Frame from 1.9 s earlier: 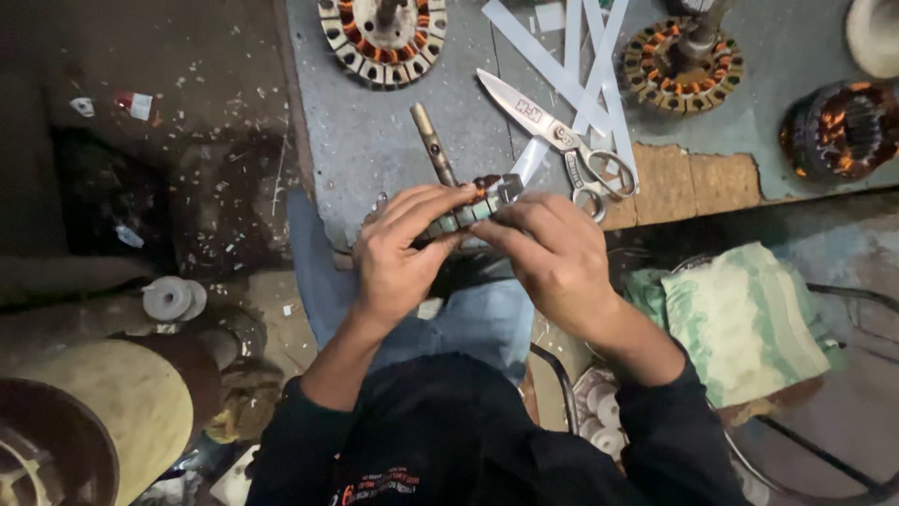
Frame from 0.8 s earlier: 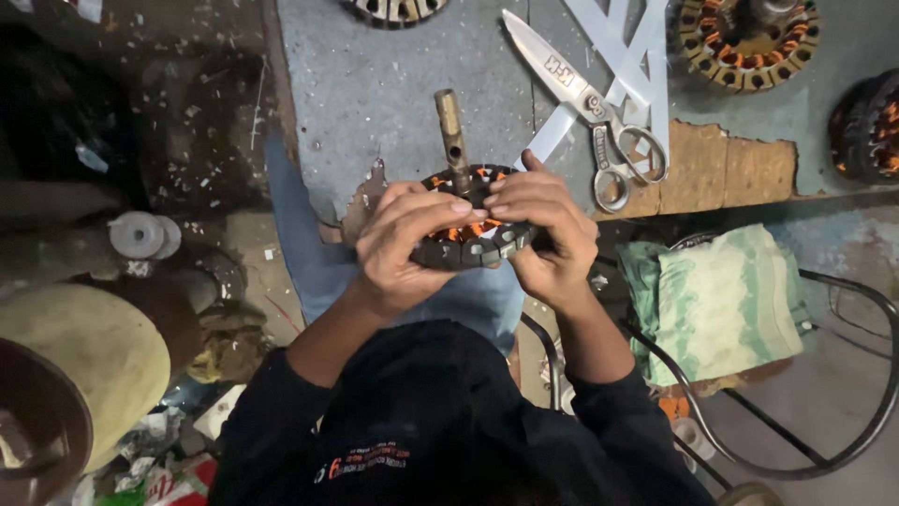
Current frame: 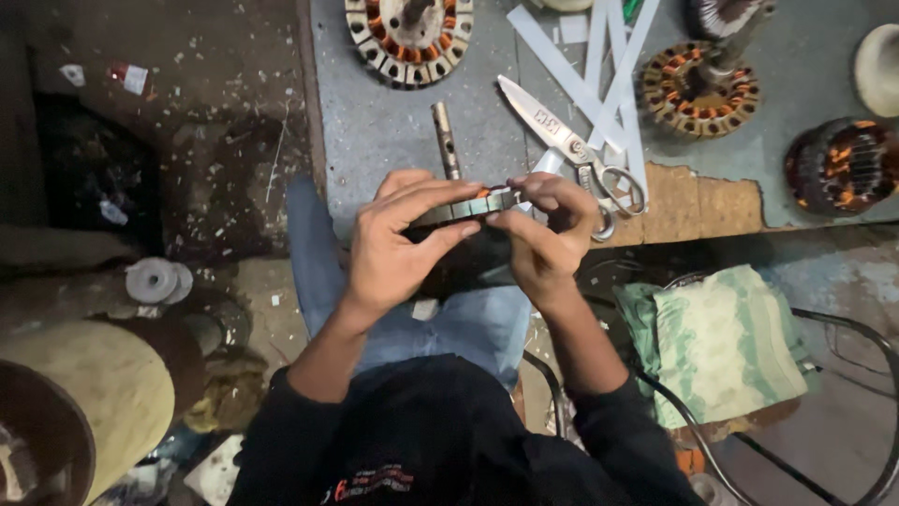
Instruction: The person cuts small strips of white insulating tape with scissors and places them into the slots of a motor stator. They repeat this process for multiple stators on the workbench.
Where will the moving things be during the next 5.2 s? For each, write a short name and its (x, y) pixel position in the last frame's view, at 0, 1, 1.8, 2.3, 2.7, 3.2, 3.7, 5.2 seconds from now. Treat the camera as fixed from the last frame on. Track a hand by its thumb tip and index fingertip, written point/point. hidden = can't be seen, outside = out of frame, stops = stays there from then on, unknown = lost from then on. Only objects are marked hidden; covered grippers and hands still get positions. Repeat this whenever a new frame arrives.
black motor stator with copper windings and shaft: (464, 208) (450, 163) (450, 163) (450, 163) (450, 163) (450, 163) (459, 154) (473, 211)
large steel scissors: (575, 148) (621, 161) (519, 296) (529, 294) (515, 301) (582, 164) (572, 154) (572, 154)
white insulating tape strip: (546, 166) (557, 195) (541, 220) (537, 166) stops
small cut piece of white tape: hidden hidden hidden (502, 232) (500, 232) (524, 244) (565, 221) (506, 217)
left hand: (474, 228)/(472, 184) (529, 264)/(542, 225) (505, 235)/(498, 207) (502, 237)/(499, 206) (504, 239)/(492, 200) (511, 250)/(522, 234) (483, 171)/(441, 119) (484, 225)/(485, 188)
right hand: (498, 208)/(499, 213) (639, 225)/(654, 156) (509, 356)/(517, 281) (510, 344)/(514, 296) (497, 342)/(515, 282) (598, 219)/(598, 164) (571, 226)/(579, 213) (515, 240)/(498, 218)

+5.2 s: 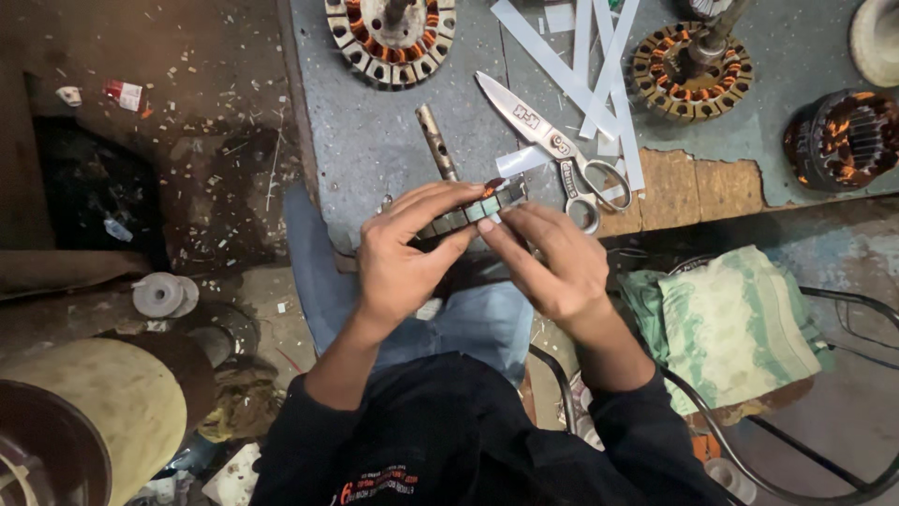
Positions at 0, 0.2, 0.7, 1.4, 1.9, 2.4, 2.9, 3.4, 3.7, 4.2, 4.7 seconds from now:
black motor stator with copper windings and shaft: (461, 212) (464, 215) (463, 222) (464, 238) (455, 204) (449, 167) (437, 173) stops
large steel scissors: (559, 146) (559, 146) (559, 146) (559, 146) (559, 146) (577, 149) (620, 175) (533, 307) (521, 302) stops
white insulating tape strip: (523, 160) (523, 160) (523, 160) (523, 160) (523, 160) (523, 160) (532, 194) (526, 207) (524, 220) (540, 176) (540, 176)
left hand: (471, 227)/(470, 189) (469, 231)/(474, 188) (477, 248)/(473, 202) (467, 236)/(418, 181) (469, 223)/(463, 178) (443, 178)/(377, 134) (504, 264)/(512, 213) (495, 230)/(494, 207) (496, 239)/(490, 206) (492, 236)/(494, 217) (497, 244)/(487, 206)
right hand: (504, 241)/(484, 219) (512, 244)/(487, 221) (496, 232)/(528, 193) (490, 235)/(498, 199) (490, 196)/(489, 201) (610, 197)/(614, 150) (622, 234)/(651, 161) (512, 364)/(534, 304) (514, 364)/(522, 293) (512, 335)/(516, 297) (499, 347)/(515, 281)

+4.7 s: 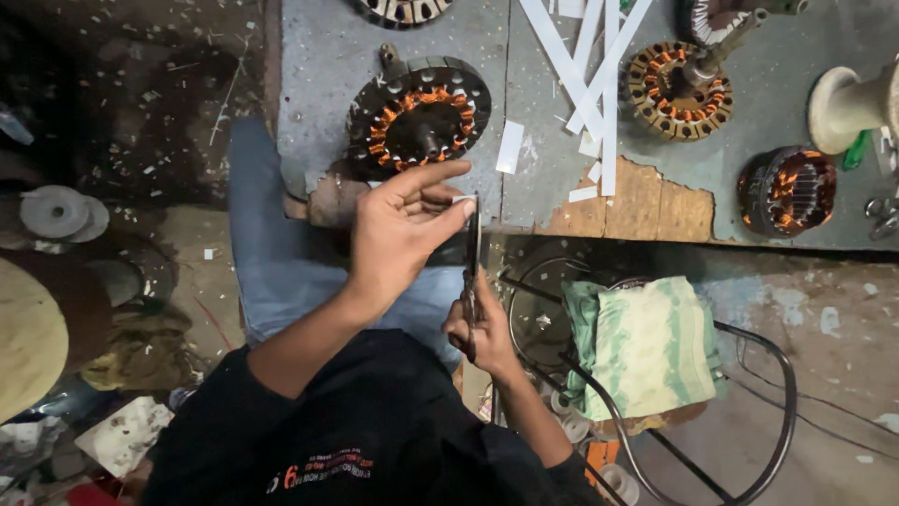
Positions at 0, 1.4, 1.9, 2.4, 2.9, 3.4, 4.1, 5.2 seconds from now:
black motor stator with copper windings and shaft: (419, 118) (442, 168) (453, 187) (451, 188) (454, 191) (453, 215) (451, 195) (430, 125)
large steel scissors: (471, 278) (569, 130) (569, 130) (569, 130) (569, 130) (569, 130) (569, 130) (583, 152)
white insulating tape strip: (510, 146) (510, 146) (510, 146) (510, 146) (510, 146) (510, 146) (510, 146) (545, 158)
small cut piece of white tape: (465, 202) (514, 218) (484, 204) (491, 196) (501, 192) hidden hidden hidden
left hand: (466, 209)/(462, 167) (447, 192)/(438, 131) (464, 215)/(466, 161) (470, 204)/(481, 162) (473, 205)/(487, 157) (477, 243)/(478, 178) (452, 194)/(447, 152) (539, 261)/(558, 201)
right hand: (443, 327)/(470, 263) (529, 234)/(536, 227) (485, 217)/(495, 206) (493, 211)/(490, 202) (507, 220)/(496, 187) (487, 221)/(529, 173) (487, 195)/(518, 177) (586, 229)/(608, 164)

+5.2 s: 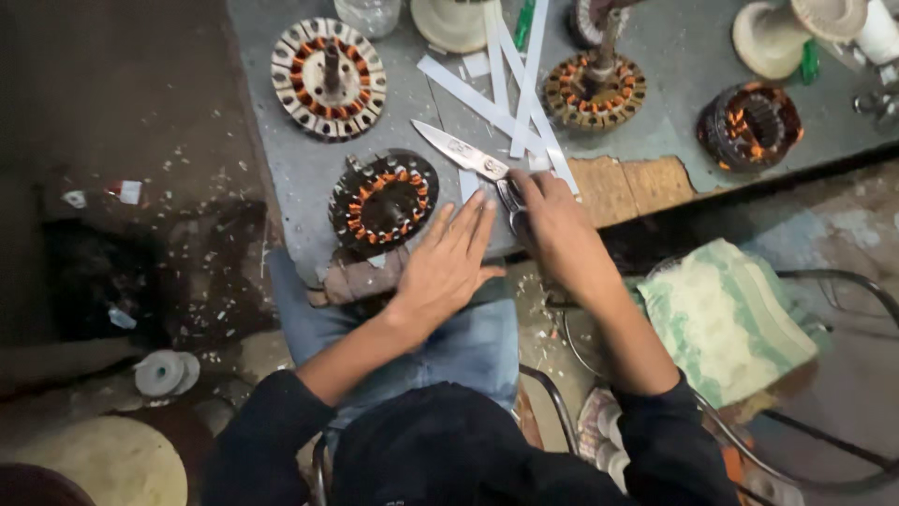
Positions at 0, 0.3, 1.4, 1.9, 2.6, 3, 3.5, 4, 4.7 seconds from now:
black motor stator with copper windings and shaft: (384, 202) (384, 202) (384, 202) (384, 202) (384, 202) (378, 187) (386, 227) stops
large steel scissors: (490, 167) (547, 169) (474, 308) (470, 302) (471, 150) stops
white insulating tape strip: (468, 184) (496, 238) (442, 178) stops
small cut piece of white tape: hidden hidden (426, 238) (415, 238) (428, 241) (474, 213) (399, 221) (401, 220) hidden
left hand: (498, 271)/(487, 215) (489, 283)/(511, 250) (424, 244)/(419, 225) (416, 243)/(402, 211) (419, 251)/(423, 230) (355, 179)/(323, 146) (385, 237)/(367, 195) (391, 232)/(379, 196) (401, 242)/(385, 196)
right hand: (529, 228)/(518, 168) (568, 235)/(581, 170) (469, 353)/(474, 297) (458, 354)/(464, 299) (482, 223)/(477, 186) (482, 222)/(484, 208) (409, 233)/(400, 223) (413, 238)/(399, 222) (419, 235)/(415, 212)

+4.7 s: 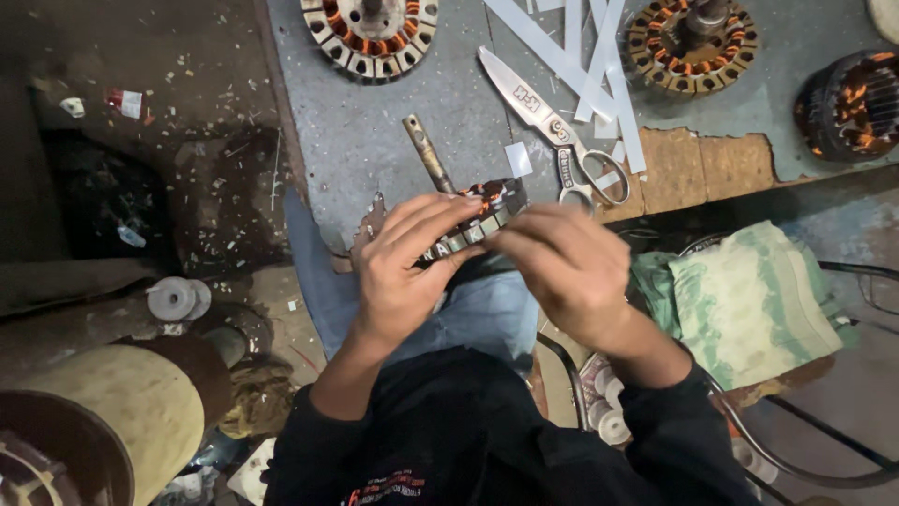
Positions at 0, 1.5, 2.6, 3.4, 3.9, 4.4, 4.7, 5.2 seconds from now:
black motor stator with copper windings and shaft: (461, 225) (456, 215) (426, 185) (413, 216) stops
large steel scissors: (558, 131) (558, 131) (559, 133) (709, 194) (529, 310) (531, 288) (521, 306) (568, 229)
white insulating tape strip: (518, 159) (518, 159) (518, 159) (513, 209) (509, 240) (507, 155) stops
left hand: (475, 251)/(468, 201) (458, 232)/(458, 184) (424, 165)/(399, 127) (563, 269)/(591, 255) (501, 250)/(496, 220) (489, 246)/(491, 224) (487, 253)/(473, 212) (500, 259)/(505, 236)
right hand: (498, 249)/(502, 228) (483, 200)/(485, 202) (574, 186)/(565, 144) (659, 240)/(709, 196) (513, 371)/(527, 297) (526, 322)/(520, 315) (507, 356)/(510, 303) (543, 272)/(572, 209)

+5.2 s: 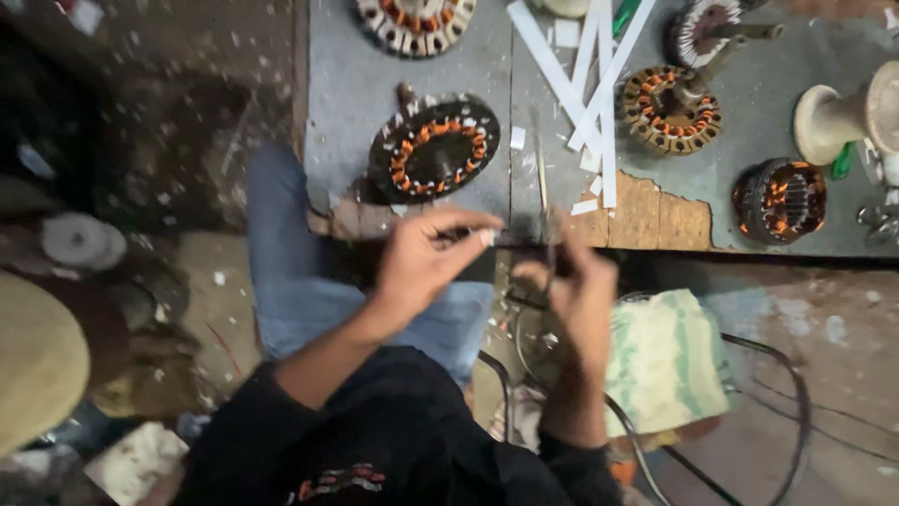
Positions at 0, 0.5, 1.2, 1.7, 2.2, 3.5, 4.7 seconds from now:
black motor stator with copper windings and shaft: (434, 148) (434, 148) (475, 196) (471, 203) (473, 199) (463, 226) (465, 183)
large steel scissors: (549, 229) (567, 151) stops
small cut piece of white tape: (489, 236) (524, 241) (508, 223) (491, 221) (497, 216) hidden hidden
left hand: (483, 241)/(491, 222) (516, 253)/(518, 228) (465, 220)/(468, 167) (471, 230)/(474, 184) (474, 221)/(480, 179) (481, 259)/(465, 187) (471, 212)/(472, 163)
right hand: (514, 269)/(553, 214) (532, 252)/(541, 232) (513, 237)/(522, 231) (491, 230)/(499, 225) (500, 232)/(501, 216) (469, 238)/(493, 194) (492, 195)/(495, 198)

